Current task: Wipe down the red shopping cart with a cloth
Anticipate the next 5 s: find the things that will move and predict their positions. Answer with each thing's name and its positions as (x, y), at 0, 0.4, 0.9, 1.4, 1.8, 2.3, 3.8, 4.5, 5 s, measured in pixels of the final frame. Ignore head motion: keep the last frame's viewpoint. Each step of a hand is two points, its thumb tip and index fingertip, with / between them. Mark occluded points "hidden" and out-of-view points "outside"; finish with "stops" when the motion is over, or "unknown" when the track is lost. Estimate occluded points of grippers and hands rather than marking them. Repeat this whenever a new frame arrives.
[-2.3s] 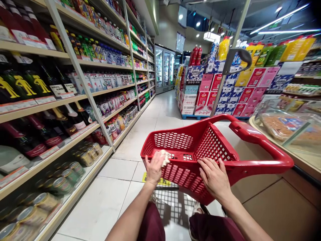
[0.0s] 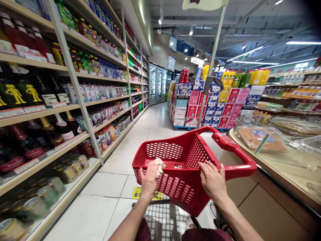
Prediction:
white cloth: (159, 166) (150, 165) (162, 168) (177, 170) (171, 171) (211, 153) (200, 168) (205, 164) (204, 166)
left hand: (157, 175)/(162, 166) (154, 173)/(159, 164) (157, 174)/(163, 165) (168, 177)/(174, 169) (168, 181)/(168, 166) (161, 179)/(160, 165) (160, 183)/(163, 167) (165, 183)/(165, 167) (164, 184)/(166, 167)
right hand: (201, 172)/(197, 164) (198, 172)/(194, 165) (196, 174)/(191, 167) (191, 175)/(185, 167) (171, 173)/(170, 161) (211, 160)/(209, 153) (220, 179)/(207, 167) (215, 176)/(204, 165) (225, 176)/(212, 165)

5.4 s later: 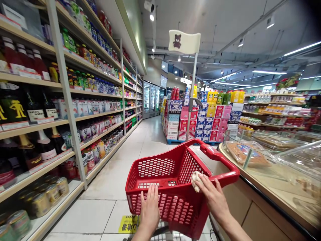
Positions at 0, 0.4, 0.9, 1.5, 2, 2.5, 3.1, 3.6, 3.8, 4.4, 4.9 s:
red shopping cart: (172, 183) (173, 183) hidden hidden (177, 183) (178, 183) (178, 181) (179, 181) (178, 182) (177, 179) (174, 175)
white cloth: (197, 180) (201, 177) (211, 174) (199, 178) (189, 180) (187, 182) (166, 186) (178, 181) (158, 191) (170, 186) (163, 199)
right hand: (217, 189)/(203, 178) (216, 186)/(204, 175) (217, 183)/(208, 173) (213, 186)/(203, 176) (199, 191)/(189, 180) (190, 192)/(182, 180) (177, 193)/(169, 183) (180, 191)/(172, 181) (170, 196)/(162, 187) (175, 194)/(167, 183) (172, 203)/(164, 194)

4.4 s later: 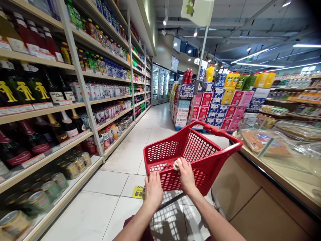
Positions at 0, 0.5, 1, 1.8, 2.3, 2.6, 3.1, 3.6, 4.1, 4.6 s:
red shopping cart: (184, 159) (181, 156) (183, 155) (183, 154) stops
white cloth: (177, 165) (170, 175) (188, 179) (181, 175) (176, 174) (191, 176) (184, 173) (189, 174) (202, 175) (200, 177)
left hand: (160, 187)/(159, 172) (162, 191)/(162, 175) (167, 185)/(170, 171) (168, 184)/(173, 174) (166, 184)/(174, 172) (168, 186)/(174, 172) (169, 191)/(174, 173) (172, 194)/(179, 176) stops
right hand: (181, 171)/(175, 162) (178, 179)/(171, 171) (197, 189)/(188, 179) (189, 184)/(184, 173) (182, 182)/(178, 172) (192, 184)/(188, 174) (191, 184)/(186, 174) (196, 183)/(191, 176) (201, 185)/(197, 175) (204, 186)/(199, 176)

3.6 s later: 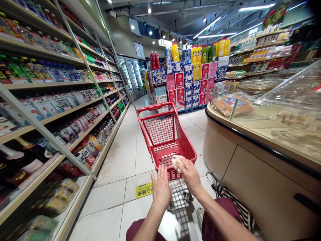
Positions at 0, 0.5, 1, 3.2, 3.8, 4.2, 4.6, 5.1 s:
white cloth: (176, 163) (187, 159) (187, 161) (191, 157) (172, 166) (173, 165) (177, 163) (192, 156)
left hand: (164, 189)/(167, 168) (165, 189)/(167, 169) (165, 190)/(168, 169) (167, 192)/(168, 170) (166, 187)/(167, 168) (168, 187)/(169, 169) (169, 183)/(168, 167) (170, 186)/(168, 168)
right hand: (184, 169)/(178, 163) (189, 169)/(183, 161) (191, 169)/(185, 161) (189, 167)/(182, 159) (183, 169)/(175, 162) (183, 168)/(176, 162) (183, 167)/(177, 160) (190, 164)/(184, 157)

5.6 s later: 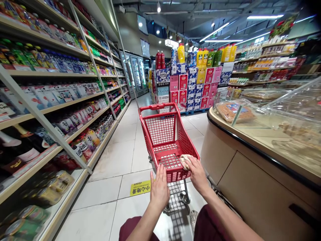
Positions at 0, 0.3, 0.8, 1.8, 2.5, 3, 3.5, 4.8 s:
red shopping cart: (168, 143) (168, 142) (169, 142) (168, 142) (168, 142) (168, 142) (164, 148) (157, 156)
white cloth: (185, 161) (188, 161) (194, 158) (180, 164) (176, 165) (190, 159) (196, 154) (187, 155)
left hand: (165, 185)/(166, 167) (168, 185)/(168, 167) (169, 186)/(169, 167) (169, 186)/(170, 168) (166, 182)/(167, 166) (167, 174)/(167, 166) (180, 177)/(180, 173) (153, 169)/(152, 155)
right hand: (191, 165)/(183, 157) (196, 166)/(189, 159) (192, 166)/(185, 158) (191, 170)/(184, 162) (188, 170)/(180, 163) (193, 169)/(185, 160) (202, 159)/(195, 153) (193, 163)/(186, 154)

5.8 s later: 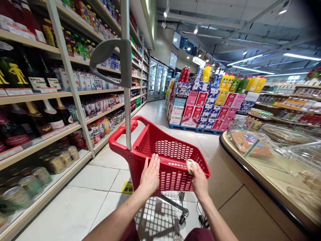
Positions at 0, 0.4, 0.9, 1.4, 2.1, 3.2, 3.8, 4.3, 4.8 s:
white cloth: (191, 166) (194, 166) (191, 166) (179, 164) (184, 165) (130, 102) (127, 128) (139, 153) (148, 170)
left hand: (158, 175)/(161, 159) (156, 174)/(160, 159) (157, 174)/(160, 160) (158, 174)/(161, 159) (152, 171)/(154, 156) (113, 158)/(120, 142) (114, 162)/(120, 145) (114, 160)/(120, 144) (136, 167)/(141, 151)
right hand: (192, 175)/(186, 163) (194, 175)/(188, 164) (193, 173)/(187, 163) (187, 172)/(181, 162) (184, 173)/(179, 162) (135, 118)/(127, 108) (130, 137)/(121, 130) (138, 167)/(135, 161) (149, 172)/(147, 169)

